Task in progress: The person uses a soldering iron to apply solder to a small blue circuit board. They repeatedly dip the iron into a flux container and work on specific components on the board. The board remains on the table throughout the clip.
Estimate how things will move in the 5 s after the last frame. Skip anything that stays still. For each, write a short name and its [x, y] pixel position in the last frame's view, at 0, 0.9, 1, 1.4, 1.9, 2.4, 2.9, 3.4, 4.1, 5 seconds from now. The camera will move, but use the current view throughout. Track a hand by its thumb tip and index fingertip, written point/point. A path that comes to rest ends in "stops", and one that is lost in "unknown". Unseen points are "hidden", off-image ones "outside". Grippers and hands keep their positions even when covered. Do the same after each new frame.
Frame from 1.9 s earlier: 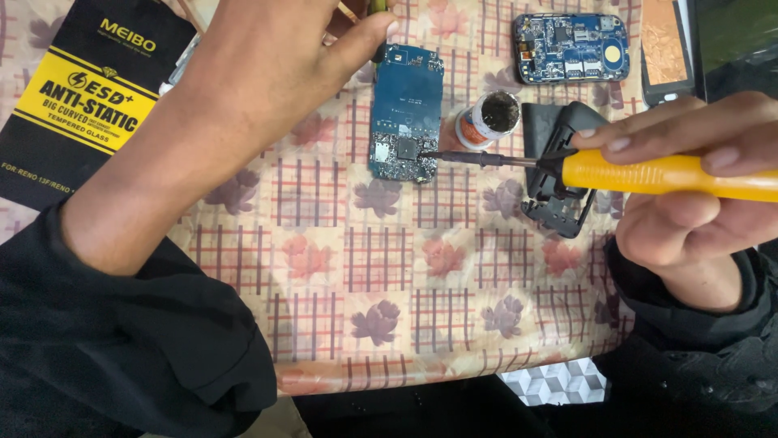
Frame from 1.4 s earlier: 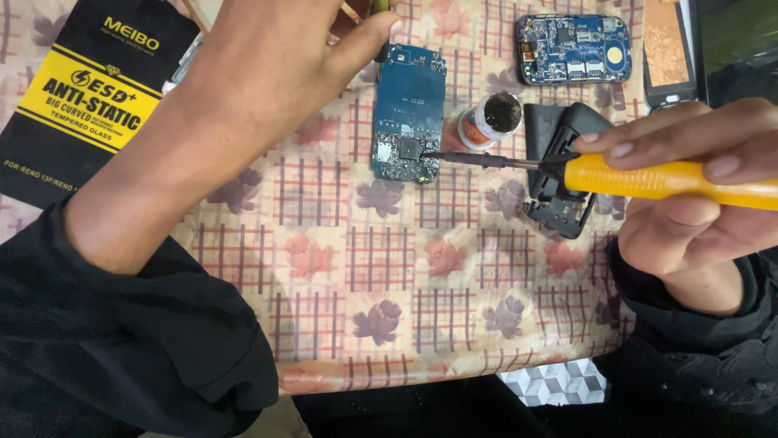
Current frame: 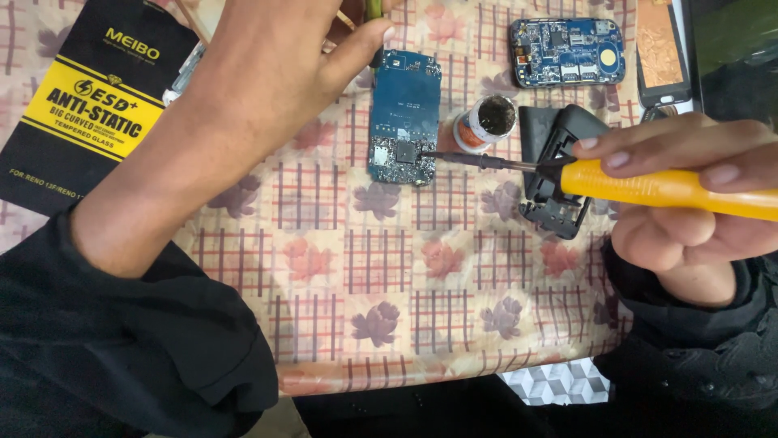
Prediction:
yellow-handled soldering iron: [609, 183] [595, 197] [593, 196] [598, 204] [585, 210] [584, 211] [577, 212] [582, 195] [557, 202] [560, 199]
right hand: [672, 238]/[687, 168] [658, 241]/[670, 189] [658, 241]/[673, 190] [655, 253]/[666, 193] [654, 261]/[659, 205] [662, 264]/[668, 207] [621, 251]/[648, 218] [624, 219]/[654, 199] [582, 262]/[621, 228] [579, 226]/[617, 208]

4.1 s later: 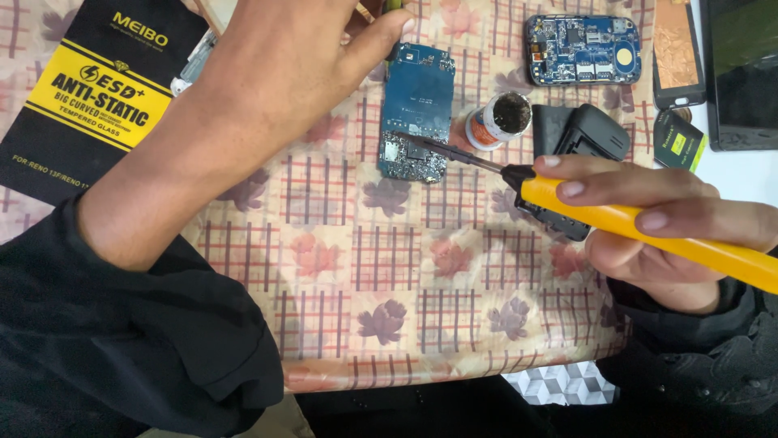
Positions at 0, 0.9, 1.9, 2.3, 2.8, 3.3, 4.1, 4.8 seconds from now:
yellow-handled soldering iron: [568, 202] [572, 199] [577, 197] [597, 172] [590, 176] [589, 180] [592, 184] [597, 187]
green and black screwdriver: [393, 6] [394, 8] [393, 9] [409, 20] [409, 27] [394, 17] [355, 17] [386, 32]
left hand: [391, 28]/[380, 7] [392, 30]/[382, 7] [399, 25]/[379, 5] [402, 45]/[384, 37] [413, 49]/[393, 25] [405, 27]/[387, 18] outside [383, 5]/[370, 24]
right hand: [591, 263]/[634, 230] [589, 227]/[631, 210] [588, 221]/[629, 207] [654, 191]/[692, 160] [630, 217]/[681, 172] [633, 226]/[675, 184] [619, 222]/[677, 185] [643, 245]/[698, 204]

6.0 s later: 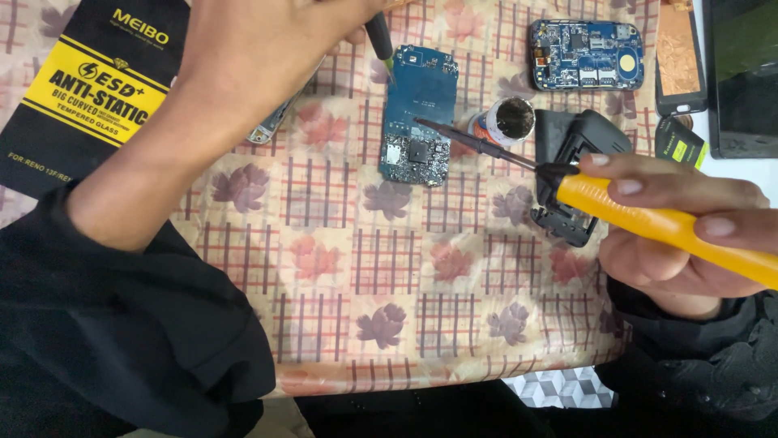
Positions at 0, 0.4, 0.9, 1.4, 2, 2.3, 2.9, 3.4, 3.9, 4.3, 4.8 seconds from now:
yellow-handled soldering iron: [604, 204] [595, 208] [584, 215] [573, 234] [570, 233] [574, 230] [577, 229] [591, 223] [571, 221] stops
green and black screwdriver: [376, 24] [377, 21] [382, 19] outside outside [389, 3] stops
left hand: outside/[356, 8] outside/[352, 14] [389, 6]/[364, 5] [394, 17]/outside [404, 18]/outside [401, 21]/outside [401, 24]/outside [399, 23]/outside [404, 24]/outside [403, 28]/outside [406, 32]/outside
right hand: [650, 263]/[702, 215] [629, 249]/[684, 228] [591, 263]/[643, 243] [590, 276]/[656, 256] [584, 272]/[645, 249] [573, 268]/[648, 244] [566, 270]/[651, 241] [591, 249]/[631, 232] [566, 267]/[638, 237] [570, 281]/[636, 238] [578, 261]/[652, 236]

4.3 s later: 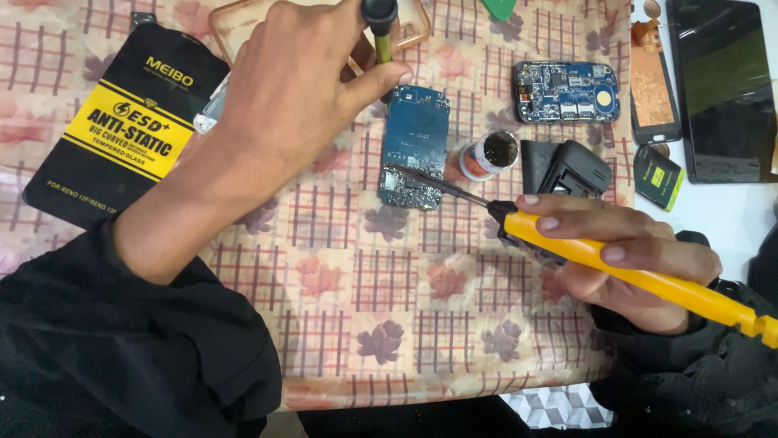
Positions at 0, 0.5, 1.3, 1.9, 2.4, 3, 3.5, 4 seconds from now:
yellow-handled soldering iron: [551, 237] [554, 238] [568, 239] [563, 247] [570, 246] [575, 247] [569, 247] [594, 255]
left hand: [396, 69]/[365, 26] [399, 73]/[373, 28] [397, 74]/[371, 31] [398, 73]/[378, 28] [399, 75]/[363, 44] [398, 76]/[369, 51] stops
right hand: [552, 290]/[604, 247] [559, 271]/[620, 246] [561, 289]/[632, 261] [610, 297]/[630, 255] [614, 289]/[640, 254] [624, 281]/[649, 259] [605, 291]/[635, 263] [631, 300]/[636, 261]

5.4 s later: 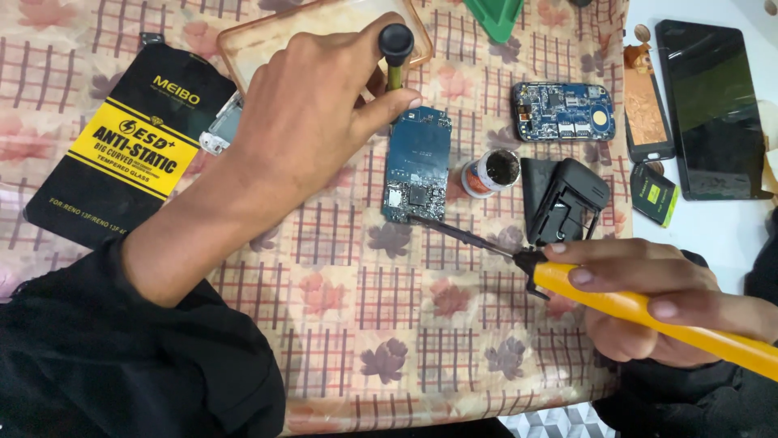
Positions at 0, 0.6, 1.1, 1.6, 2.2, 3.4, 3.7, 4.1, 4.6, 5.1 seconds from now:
yellow-handled soldering iron: [579, 287] [584, 291] [595, 285] [582, 284] [593, 283] [589, 284] [594, 283] [604, 269] [691, 244] [641, 200]
green and black screwdriver: [394, 79] [399, 88] [399, 95] [402, 104] [397, 97] [402, 90] [398, 83] [395, 80] [406, 91] [407, 88]
left hand: [411, 98]/[388, 55] [411, 109]/[388, 63] [417, 120]/[393, 71] [418, 122]/[395, 86] [412, 116]/[396, 63] [415, 113]/[381, 93] [411, 108]/[369, 100] [410, 106]/[372, 92] [417, 118]/[375, 96] [419, 112]/[377, 92]
right hand: [600, 315]/[641, 285] [620, 321]/[670, 297] [649, 325]/[685, 299] [628, 322]/[674, 292] [652, 328]/[687, 299] [625, 324]/[667, 298] [643, 320]/[667, 296] [647, 310]/[673, 283] [744, 298]/[738, 255] [693, 234]/[710, 184]

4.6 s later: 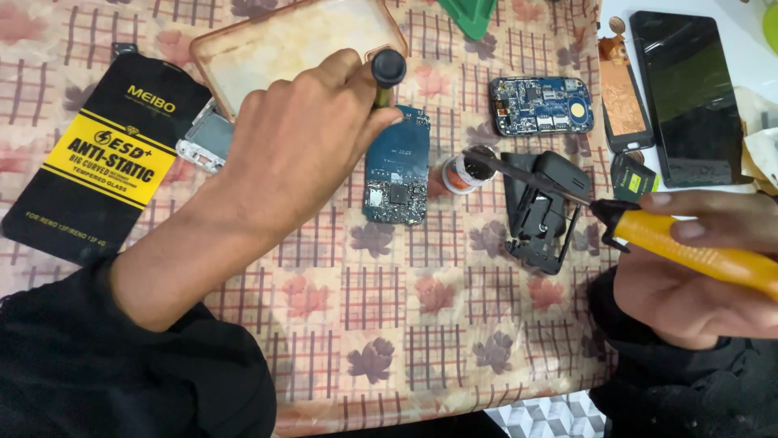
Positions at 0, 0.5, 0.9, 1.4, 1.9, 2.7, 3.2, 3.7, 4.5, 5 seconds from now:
yellow-handled soldering iron: [665, 240] [616, 198] [711, 264] [580, 268] [576, 272] [577, 272] [578, 272] [576, 260] [578, 251] [576, 249]
right hand: [716, 290]/[708, 249] [666, 231]/[680, 181] [690, 310]/[720, 274] [652, 320]/[661, 274] [627, 315]/[641, 268] [637, 332]/[642, 284] [636, 328]/[644, 278] [633, 315]/[646, 272] [641, 301]/[663, 265] [629, 297]/[645, 256]

